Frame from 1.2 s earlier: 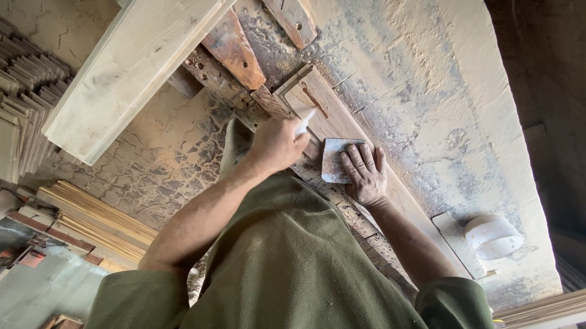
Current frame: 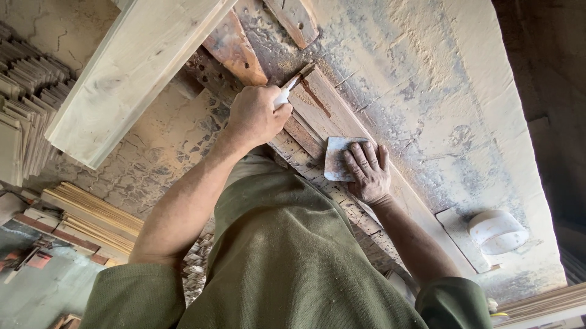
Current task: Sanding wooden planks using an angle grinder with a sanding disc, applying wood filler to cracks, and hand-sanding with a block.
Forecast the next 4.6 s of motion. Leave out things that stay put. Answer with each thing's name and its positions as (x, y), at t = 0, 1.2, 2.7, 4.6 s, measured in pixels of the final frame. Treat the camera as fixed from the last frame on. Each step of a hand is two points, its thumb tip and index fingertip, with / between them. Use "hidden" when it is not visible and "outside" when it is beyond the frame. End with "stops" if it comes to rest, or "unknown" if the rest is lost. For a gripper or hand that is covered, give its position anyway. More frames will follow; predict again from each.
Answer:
small white glue bottle: (281, 98) (317, 114) (295, 49) hidden
gray-blue sandpaper piece: (344, 158) (362, 183) (362, 183) (358, 114)
left hand: (287, 104)/(276, 107) (323, 131)/(327, 114) (306, 66)/(307, 52) unknown
right hand: (346, 173)/(344, 151) (421, 221)/(432, 222) (274, 95)/(324, 74) (351, 130)/(358, 112)

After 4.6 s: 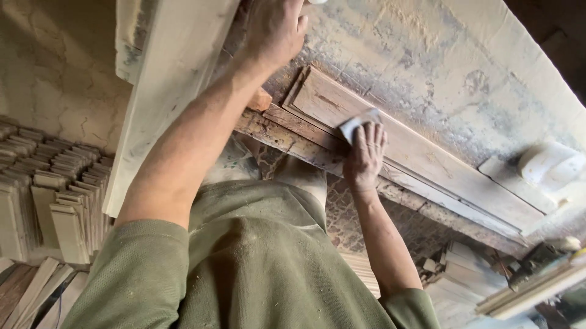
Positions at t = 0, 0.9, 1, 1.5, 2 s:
gray-blue sandpaper piece: (361, 126) (304, 110) (309, 139) (324, 157) (330, 172)
right hand: (360, 143)/(359, 126) (308, 124)/(298, 107) (312, 152)/(304, 136) (326, 164)/(329, 156) (344, 182)/(335, 160)

